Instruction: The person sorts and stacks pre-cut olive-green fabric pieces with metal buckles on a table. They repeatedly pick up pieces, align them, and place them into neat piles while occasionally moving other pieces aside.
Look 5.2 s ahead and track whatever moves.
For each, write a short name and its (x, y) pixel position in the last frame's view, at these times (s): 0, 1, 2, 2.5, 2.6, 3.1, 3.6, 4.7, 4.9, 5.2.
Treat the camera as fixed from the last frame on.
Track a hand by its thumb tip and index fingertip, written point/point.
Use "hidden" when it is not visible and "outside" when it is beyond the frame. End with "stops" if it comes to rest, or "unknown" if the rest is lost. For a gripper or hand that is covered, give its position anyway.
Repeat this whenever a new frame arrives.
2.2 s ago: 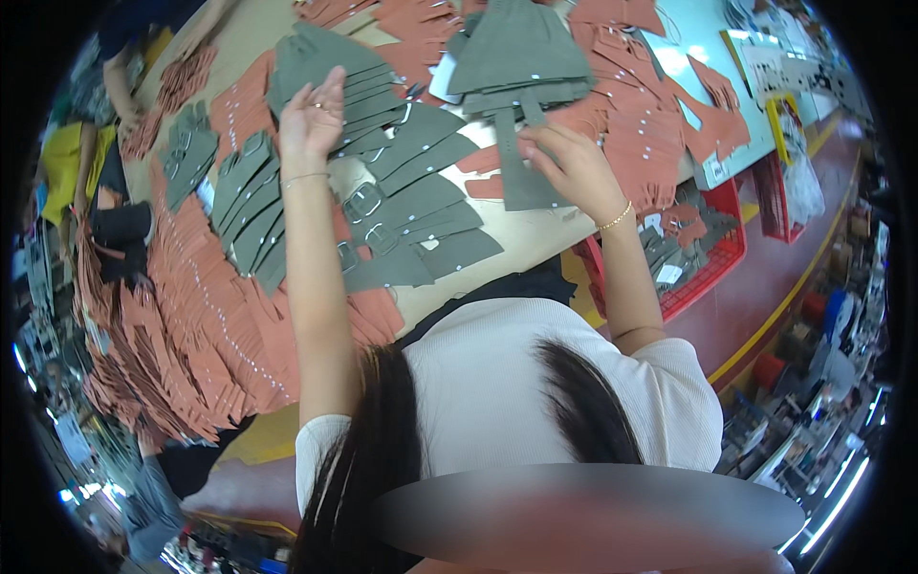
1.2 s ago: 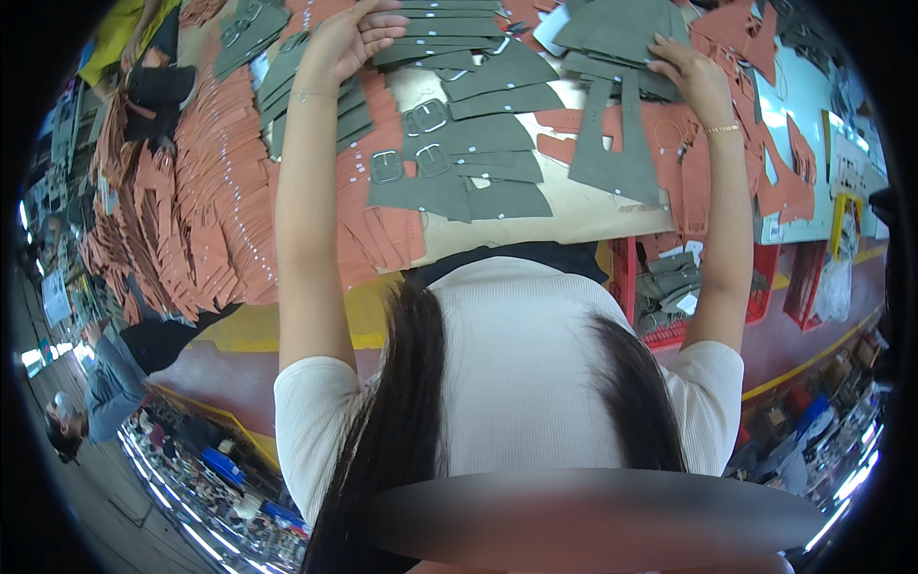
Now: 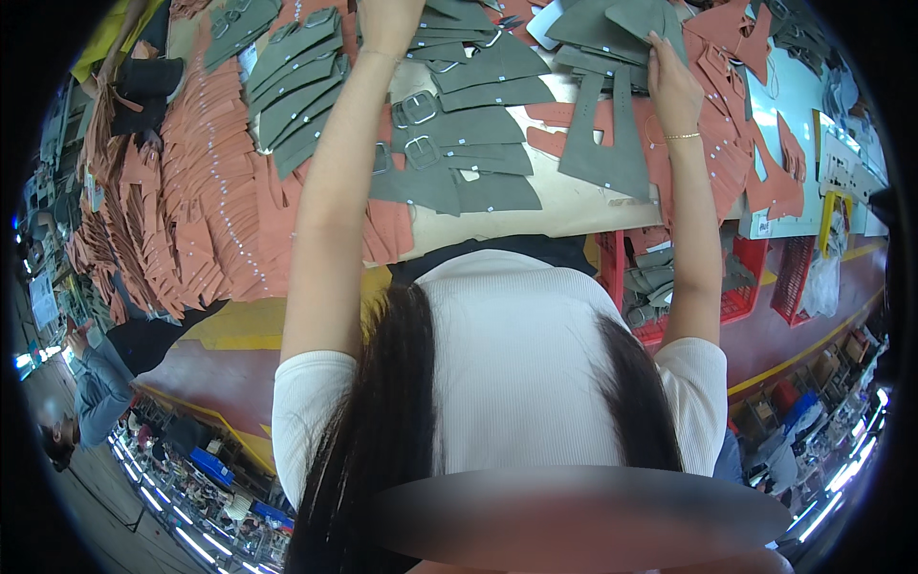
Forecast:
bunch of olive-green pieces with buckles: hidden (351, 96) (192, 222) (202, 223) (200, 218) (197, 250) (200, 252) (93, 153) (202, 32) (235, 24)
left hand: outside (253, 3)/outside (198, 202)/(203, 169) (200, 235)/(202, 207) (192, 239)/(192, 209) (182, 278)/(174, 255) (181, 280)/(170, 249) (187, 84)/(187, 73) (233, 43)/(243, 33) (240, 51)/(259, 43)
right hand: (652, 50)/(652, 37) (364, 59)/(368, 39) (331, 100)/(332, 90) (261, 257)/(250, 248) (259, 256)/(250, 244) (337, 88)/(338, 80) (332, 90)/(324, 83) (334, 143)/(324, 135) (434, 99)/(432, 90) (623, 62)/(631, 54)

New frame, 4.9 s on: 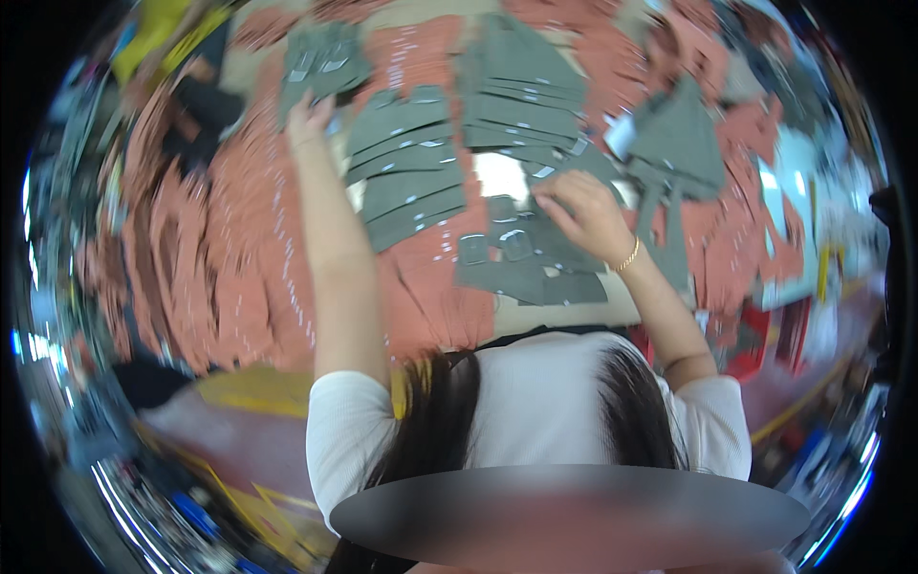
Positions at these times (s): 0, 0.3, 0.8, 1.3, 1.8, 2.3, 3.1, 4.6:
bunch of olive-green pieces with buckles: (321, 69) (331, 72) (441, 97) (441, 97) (441, 97) (441, 97) hidden hidden
bunch of olive-green pieces with buckles: hidden hidden hidden hidden hidden hidden (499, 115) (302, 226)
left hand: (301, 91)/(310, 84) (299, 102)/(318, 99) (309, 41)/(320, 45) (484, 71)/(486, 80) (492, 136)/(493, 139) (499, 120)/(504, 126) (534, 145)/(530, 128) (299, 201)/(316, 173)
right hand: (542, 202)/(540, 194) (679, 174)/(684, 167) (663, 160)/(673, 147) (667, 152)/(670, 147) (666, 150)/(672, 149) (667, 149)/(672, 145) (548, 134)/(549, 118) (378, 249)/(369, 236)

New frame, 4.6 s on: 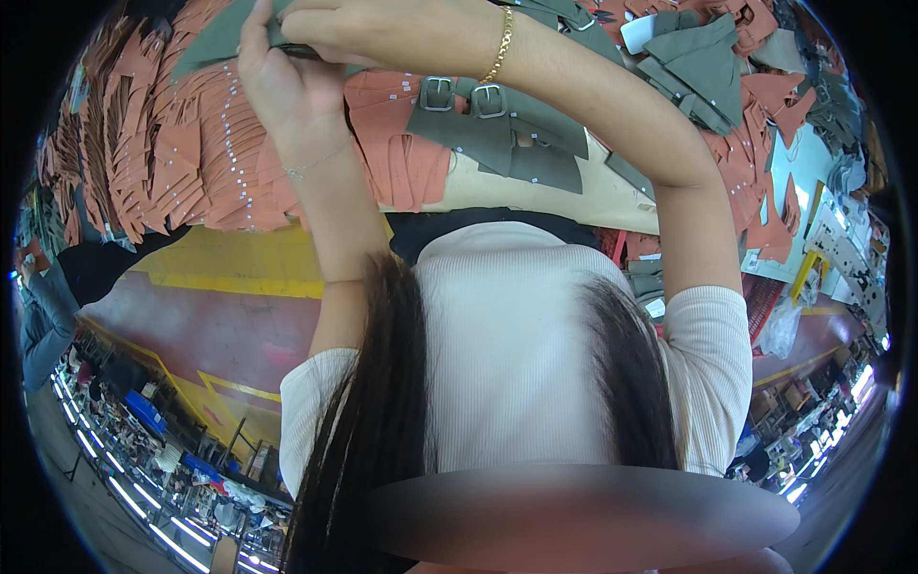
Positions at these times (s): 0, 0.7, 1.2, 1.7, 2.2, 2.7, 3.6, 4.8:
bunch of olive-green pieces with buckles: (237, 34) (305, 35) (281, 39) (283, 38) (306, 29) outside outside outside
left hand: (244, 17)/outside (251, 37)/outside (214, 56)/(252, 14) (217, 52)/(250, 10) (259, 22)/outside outside outside outside
right hand: (314, 49)/(307, 34) (574, 102)/(579, 93) (546, 166)/(553, 158) (583, 101)/(588, 98) (575, 55)/(578, 45) (449, 29)/(446, 8) (654, 98)/(657, 87) (697, 93)/(703, 82)

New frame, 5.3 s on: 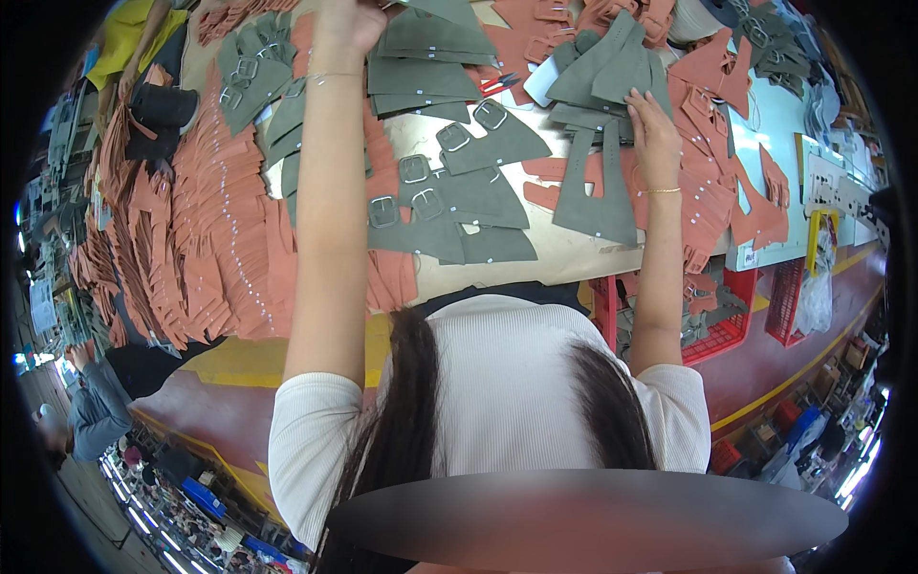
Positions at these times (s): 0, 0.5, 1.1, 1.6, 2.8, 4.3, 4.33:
bunch of olive-green pieces with buckles: hidden (414, 75) (314, 123) (245, 151) (257, 166) (234, 200) (232, 197)
left hand: outside (330, 41)/(367, 22) (246, 112)/(269, 80) (225, 144)/(230, 118) (184, 185)/(209, 145) (213, 240)/(218, 209) (219, 228)/(224, 199)
right hand: (628, 107)/(631, 96) (539, 19)/(543, 20) (480, 103)/(478, 90) (502, 230)/(504, 219) (232, 153)/(234, 142) (246, 202)/(234, 196) (257, 213)/(244, 208)

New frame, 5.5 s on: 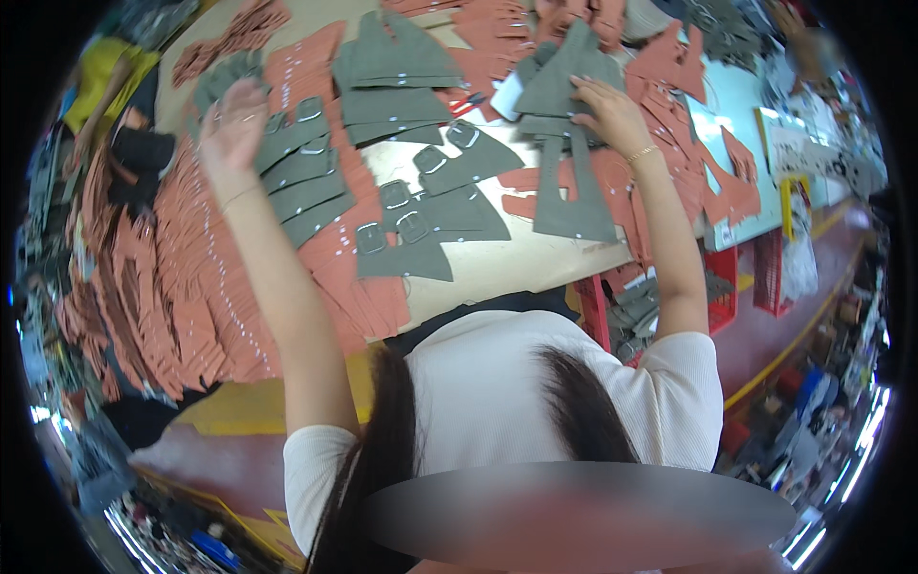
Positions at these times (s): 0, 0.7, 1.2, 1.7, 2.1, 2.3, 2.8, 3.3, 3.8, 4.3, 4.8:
bunch of olive-green pieces with buckles: hidden hidden hidden (385, 91) (284, 119) (353, 128) (284, 170) (175, 270) (194, 296) (250, 235) (231, 258)
olive-green strap piece: (568, 77) (570, 72) (572, 65) (579, 66) (602, 57) hidden hidden hidden hidden hidden hidden
left hand: (212, 108)/(234, 85) (327, 98)/(340, 93) (383, 135)/(401, 134) (385, 116)/(375, 121) (278, 129)/(269, 123) (309, 126)/(321, 96) (222, 170)/(232, 143) (155, 309)/(159, 248) (164, 312)/(173, 279) (250, 244)/(265, 219) (228, 270)/(226, 255)
right hand: (576, 114)/(577, 95) (580, 110)/(577, 101) (585, 102)/(583, 91) (586, 96)/(584, 86) (612, 31)/(619, 21) (374, 128)/(356, 110) (396, 193)/(394, 176) (476, 234)/(474, 226) (496, 208)/(490, 203) (289, 259)/(277, 253) (296, 133)/(291, 127)

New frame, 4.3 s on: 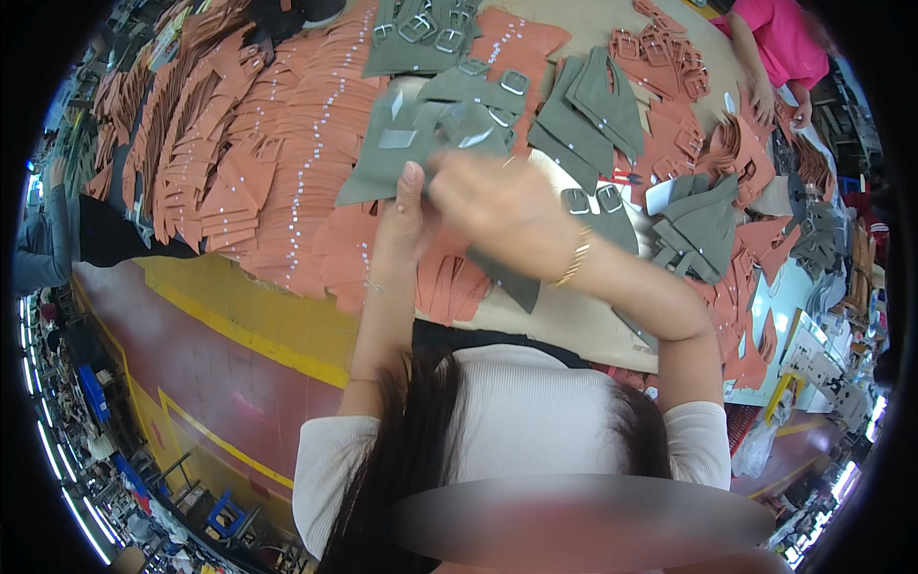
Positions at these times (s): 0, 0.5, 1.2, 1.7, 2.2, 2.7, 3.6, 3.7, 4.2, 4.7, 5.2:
bunch of olive-green pieces with buckles: (409, 143) (348, 149) (397, 57) (407, 56) (412, 48) stops
olive-green strap piece: (706, 222) (706, 222) (706, 222) (706, 222) (706, 222) (706, 222) (703, 215) (706, 215) (712, 209) (753, 233) hidden
olive-green fabric piece: hidden hidden hidden (573, 139) (573, 139) (573, 139) (573, 139) (573, 139) (573, 139) (575, 112) (615, 177)
left hand: (404, 152)/(425, 141) (343, 157)/(345, 141) (374, 75)/(381, 56) (377, 75)/(399, 78) (495, 90)/(517, 87) (572, 100)/(572, 106) (563, 83)/(560, 96) (549, 78)/(551, 91) (534, 132)/(539, 142) (572, 100)/(555, 99) (596, 98)/(612, 97)
right hand: (460, 199)/(459, 185) (487, 91)/(484, 83) (470, 154)/(458, 136) (652, 198)/(650, 183) (735, 247)/(738, 237) (714, 266)/(723, 253) (706, 239)/(707, 232) (708, 238)/(709, 232) (709, 239)/(709, 233) (758, 250)/(758, 244) (641, 168)/(648, 144)

